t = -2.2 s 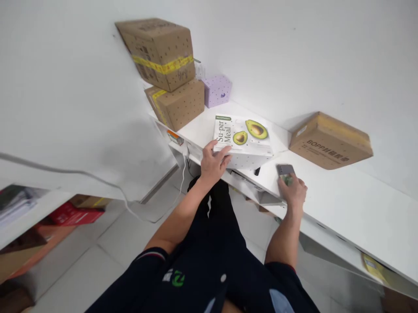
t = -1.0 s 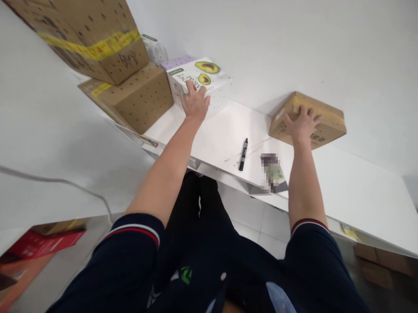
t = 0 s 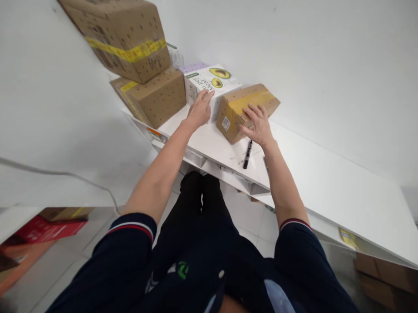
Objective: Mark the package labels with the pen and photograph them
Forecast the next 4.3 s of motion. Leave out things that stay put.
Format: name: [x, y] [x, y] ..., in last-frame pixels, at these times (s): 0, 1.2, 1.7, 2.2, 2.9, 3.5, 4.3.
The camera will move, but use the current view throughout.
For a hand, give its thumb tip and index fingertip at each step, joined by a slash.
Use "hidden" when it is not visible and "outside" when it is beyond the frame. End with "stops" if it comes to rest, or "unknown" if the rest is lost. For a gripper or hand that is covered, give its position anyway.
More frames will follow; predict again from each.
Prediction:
brown taped cardboard box with shipping label: [245, 112] [221, 131] [225, 135] [223, 133] [218, 131] stops
left hand: [217, 103]/[214, 93] [196, 145]/[198, 134] [203, 155]/[207, 143] unknown
right hand: [238, 126]/[241, 110] [222, 165]/[227, 149] [242, 155]/[253, 141] [212, 161]/[234, 142] [242, 153]/[244, 139] [243, 150]/[247, 137] [240, 150]/[246, 137]

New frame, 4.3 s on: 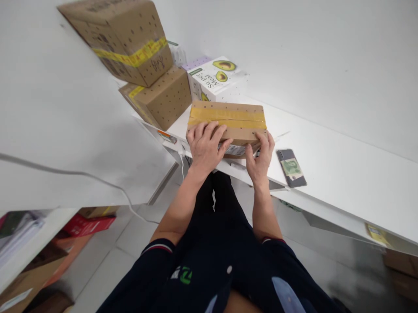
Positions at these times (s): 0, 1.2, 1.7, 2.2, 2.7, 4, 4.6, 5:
black marker pen: [259, 159] [259, 159] [259, 159] [259, 159] [270, 145] [258, 129] [256, 130] [266, 131]
left hand: [232, 140]/[226, 128] [216, 137]/[213, 127] [192, 145]/[184, 129] [216, 150]/[213, 142] [228, 151]/[222, 144] stops
right hand: [251, 146]/[257, 132] [261, 150]/[263, 143] [261, 150]/[258, 140] [266, 146]/[264, 140] [270, 145]/[265, 141] [238, 130]/[239, 134] [235, 132]/[236, 136] [248, 126]/[246, 129]

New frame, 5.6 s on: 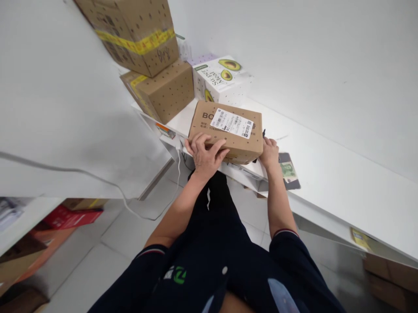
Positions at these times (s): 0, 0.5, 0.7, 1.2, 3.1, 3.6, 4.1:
smartphone with banknote in its case: [289, 171] [289, 171] [285, 165] [282, 172] [232, 159] stops
right hand: [261, 146]/[258, 137] [268, 155]/[275, 145] [274, 168]/[294, 160] [275, 177]/[293, 168] [245, 153]/[219, 148] stops

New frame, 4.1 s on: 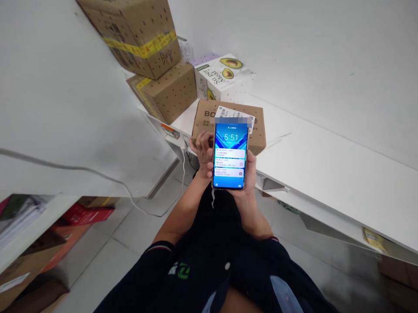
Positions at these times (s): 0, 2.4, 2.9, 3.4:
brown taped cardboard box with shipping label: hidden [332, 117] [336, 126] [336, 126]
smartphone with banknote in its case: [231, 153] [294, 164] stops
right hand: [245, 147]/[218, 144] [332, 159]/[343, 147] [335, 160]/[339, 156] [269, 134]/[266, 132]

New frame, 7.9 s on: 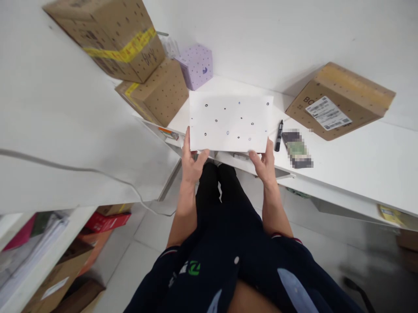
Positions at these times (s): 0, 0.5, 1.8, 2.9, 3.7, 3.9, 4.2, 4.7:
white avocado-print box: [231, 124] [231, 123] [230, 123] [231, 118] [228, 116] stops
black marker pen: [279, 136] [279, 136] [279, 136] [292, 119] [253, 100] [250, 105] stops
right hand: [250, 152]/[259, 131] [247, 146]/[254, 132] [251, 146]/[255, 134] [296, 124]/[291, 115] [233, 99]/[235, 108] [228, 106]/[230, 114] stops

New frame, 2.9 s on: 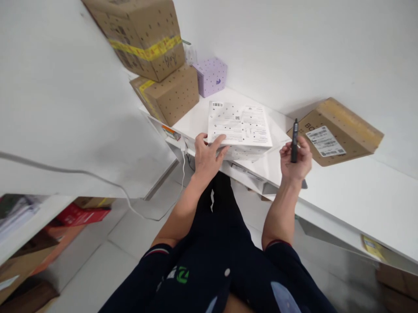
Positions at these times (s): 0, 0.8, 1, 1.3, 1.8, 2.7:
black marker pen: [295, 141] [265, 119] [260, 123] [257, 123] [258, 122] [263, 157]
right hand: [298, 146]/[294, 137] [245, 114]/[245, 122] [240, 120]/[239, 127] [237, 122]/[238, 128] [237, 121]/[238, 129] [269, 154]/[264, 146]

